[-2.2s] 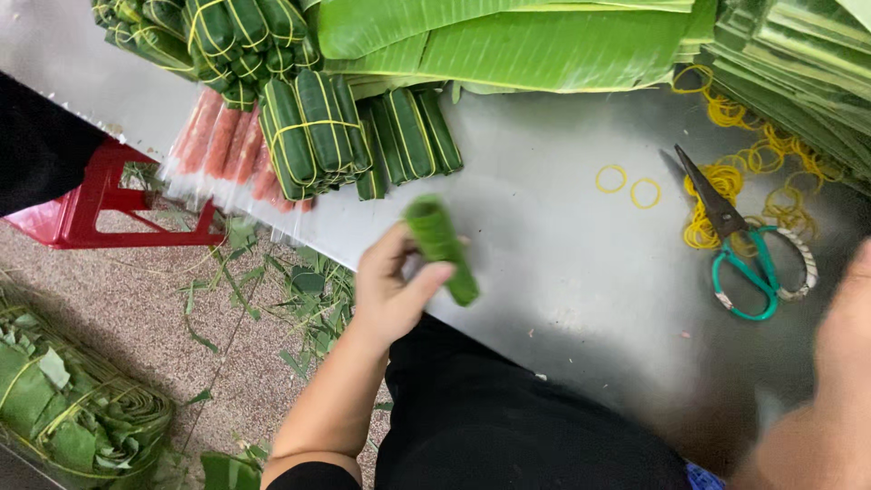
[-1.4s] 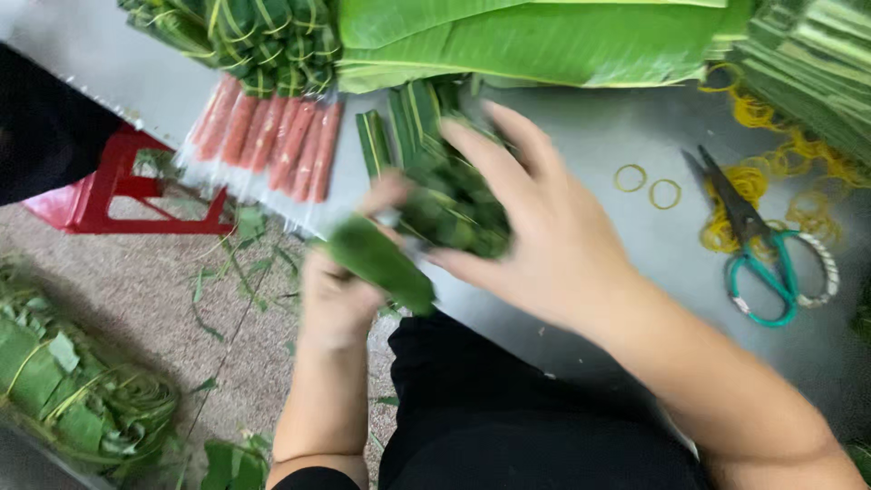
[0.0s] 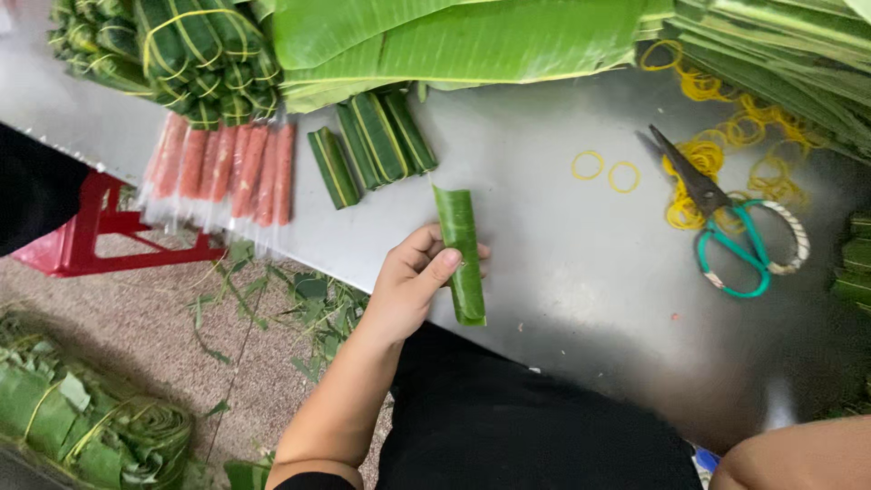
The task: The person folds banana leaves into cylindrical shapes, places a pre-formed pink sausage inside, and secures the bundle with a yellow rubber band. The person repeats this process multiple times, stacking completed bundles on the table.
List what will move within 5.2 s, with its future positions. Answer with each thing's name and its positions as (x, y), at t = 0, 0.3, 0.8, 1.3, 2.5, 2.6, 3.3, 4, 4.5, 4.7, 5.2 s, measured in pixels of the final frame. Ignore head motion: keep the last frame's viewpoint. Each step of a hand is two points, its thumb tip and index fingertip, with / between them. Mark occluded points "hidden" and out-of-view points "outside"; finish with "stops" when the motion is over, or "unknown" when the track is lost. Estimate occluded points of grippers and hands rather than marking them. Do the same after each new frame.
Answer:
rolled banana leaf parcel: (461, 256) (491, 273) (498, 293) (506, 294) (490, 280) (492, 282) (501, 287) (492, 280) (499, 267) (516, 277) (520, 304)
tied bundle of leaf parcels: (207, 57) (207, 57) (207, 57) (207, 57) (269, 168) (275, 180) (0, 59) (14, 60) stops
left hand: (454, 253)/(470, 238) (482, 276)/(485, 218) (495, 294)/(491, 228) (143, 109)/(144, 115) (306, 202)/(226, 177) (281, 208)/(200, 186) (30, 75)/outside outside (489, 342)/(478, 209) (503, 352)/(491, 218) (522, 317)/(521, 257)

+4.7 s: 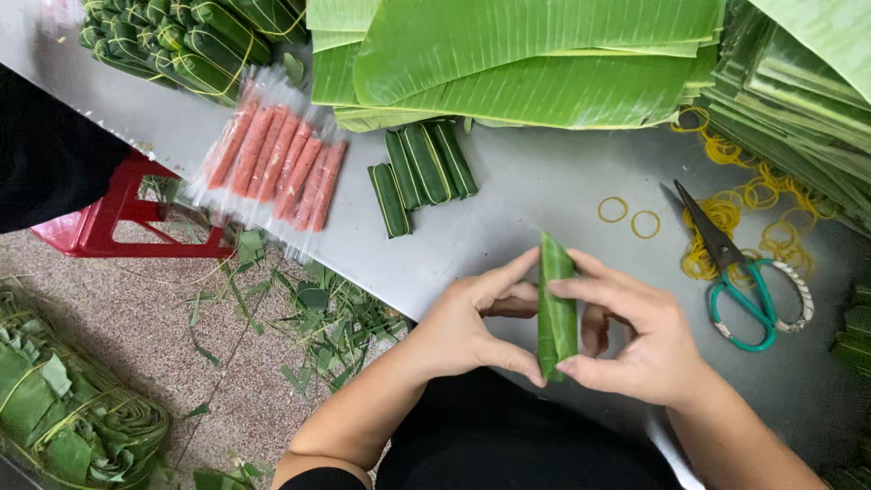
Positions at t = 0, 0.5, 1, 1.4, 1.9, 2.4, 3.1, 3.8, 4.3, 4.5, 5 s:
rolled banana leaf parcel: (557, 308) (557, 333) (554, 348) (573, 336) (569, 323) (517, 297) (469, 288) (538, 292) (540, 319) (551, 344) (531, 312)
yellow rubber band: (612, 208) (612, 208) (612, 208) (612, 208) (612, 208) (599, 233) (582, 267) (590, 268) (562, 298) (560, 308) (591, 262)
left hand: (536, 379)/(538, 247) (558, 347)/(558, 289) (539, 337)/(560, 366) (555, 376)/(587, 295) (571, 369)/(559, 273) (516, 369)/(543, 253) (531, 301)/(533, 276) (547, 355)/(551, 240) (535, 336)/(559, 278) (530, 348)/(571, 306) (539, 378)/(541, 271)
right hand: (567, 363)/(562, 288) (556, 363)/(556, 311) (542, 356)/(549, 329) (597, 299)/(580, 288) (600, 268)/(587, 260) (572, 294)/(570, 289) (593, 279)/(574, 252) (541, 352)/(569, 269) (541, 356)/(538, 300) (550, 354)/(545, 329) (568, 318)/(567, 279)

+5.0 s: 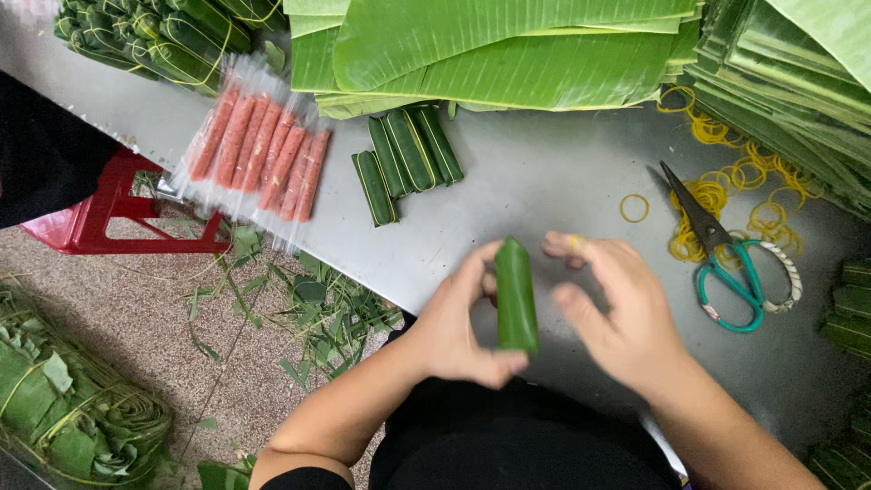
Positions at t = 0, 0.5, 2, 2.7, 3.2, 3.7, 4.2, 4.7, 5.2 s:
rolled banana leaf parcel: (516, 298) (542, 337) (479, 296) (520, 316) (400, 205) (385, 179) stops
tied bundle of leaf parcels: (180, 41) (180, 41) (180, 41) (180, 41) (180, 41) (180, 41) (158, 43) (364, 218) (538, 286)
yellow rubber band: (573, 245) (547, 270) (520, 279) (524, 318) (402, 208) (372, 177) (372, 177) hidden hidden
left hand: (523, 364)/(524, 256) (538, 367)/(535, 281) (515, 317)/(428, 235) (534, 379)/(516, 261) (435, 248)/(388, 163) (155, 67)/(61, 33) (196, 74)/(112, 43) (376, 273)/(300, 193) (523, 331)/(524, 238)
right hand: (551, 302)/(549, 264) (544, 296)/(529, 291) (624, 286)/(564, 281) (541, 320)/(520, 284) (562, 273)/(542, 277) (546, 300)/(531, 287) (530, 303)/(519, 284) (514, 334)/(547, 243) (535, 331)/(515, 259)

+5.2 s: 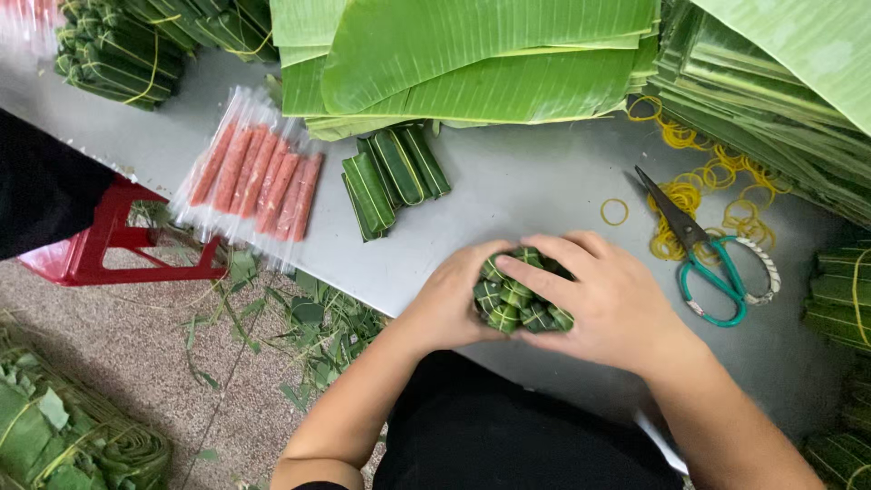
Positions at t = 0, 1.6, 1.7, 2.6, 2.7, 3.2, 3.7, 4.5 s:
tied bundle of leaf parcels: (120, 57) (120, 57) (120, 57) (105, 71) (117, 83) (138, 84) (111, 138) (579, 278)
right hand: (524, 334)/(500, 265) (631, 248)/(630, 235) (636, 252)/(635, 239) (541, 319)/(545, 302) (540, 311)/(544, 296) (534, 302)/(530, 289) (534, 318)/(540, 273) (596, 299)/(616, 238)

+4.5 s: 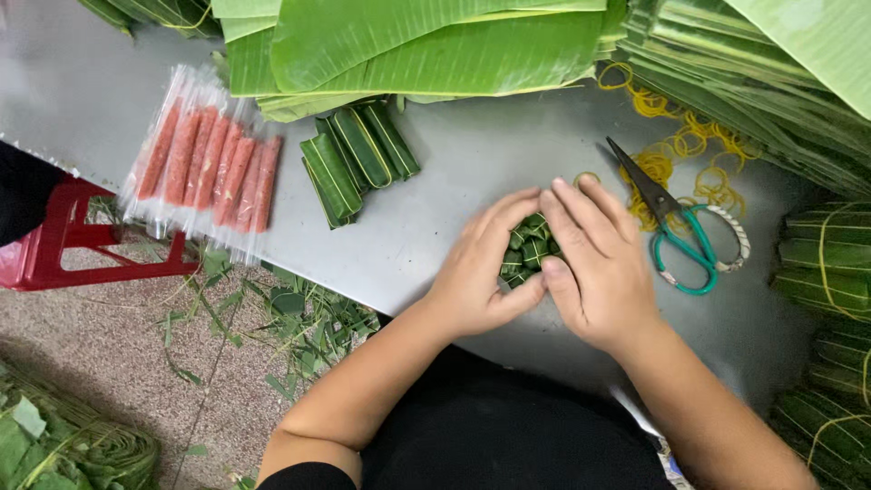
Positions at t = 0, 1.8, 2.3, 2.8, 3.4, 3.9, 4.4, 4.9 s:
pale square banana leaf sheet: (814, 38) (814, 38) (814, 38) (814, 38) outside (533, 102) (511, 162) (495, 162)
right hand: (549, 269)/(564, 205) (609, 189)/(578, 179) (633, 175)/(597, 171) (631, 169)/(595, 168) (772, 37)/outside (562, 255)/(540, 234) (564, 217)/(529, 219) (548, 268)/(534, 281)

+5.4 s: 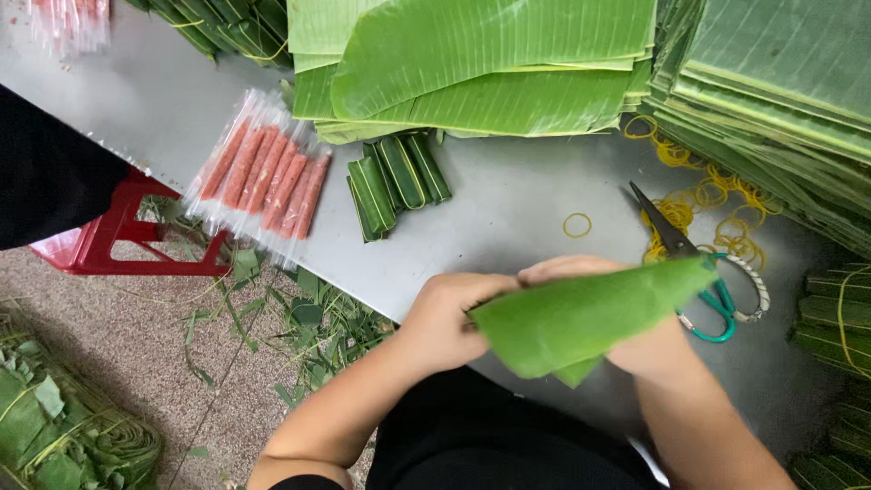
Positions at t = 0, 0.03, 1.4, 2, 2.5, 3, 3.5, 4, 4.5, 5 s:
pale square banana leaf sheet: (585, 316) (585, 295) (498, 263) (525, 264) (512, 189) stops
long green banana leaf with rounded end: (483, 41) (483, 41) (483, 41) (476, 37) (590, 62) (544, 216) (557, 251) (531, 251) (543, 318) (553, 307)
left hand: (497, 310)/(509, 278) (497, 310)/(507, 279) (479, 298)/(462, 247) (491, 321)/(480, 261) (459, 218)/(483, 167) (440, 235)/(467, 217) (491, 287)/(496, 275) (449, 226)/(462, 213) (534, 327)/(534, 267) (524, 345)/(545, 319)
right hand: (577, 283)/(566, 243) (576, 271)/(572, 237) (635, 216)/(646, 211) (493, 66)/(520, 15) (691, 48)/(673, 30) (622, 240)/(601, 265) (515, 309)/(504, 308) (571, 305)/(538, 299) (554, 310)/(558, 288) (537, 306)/(547, 272)

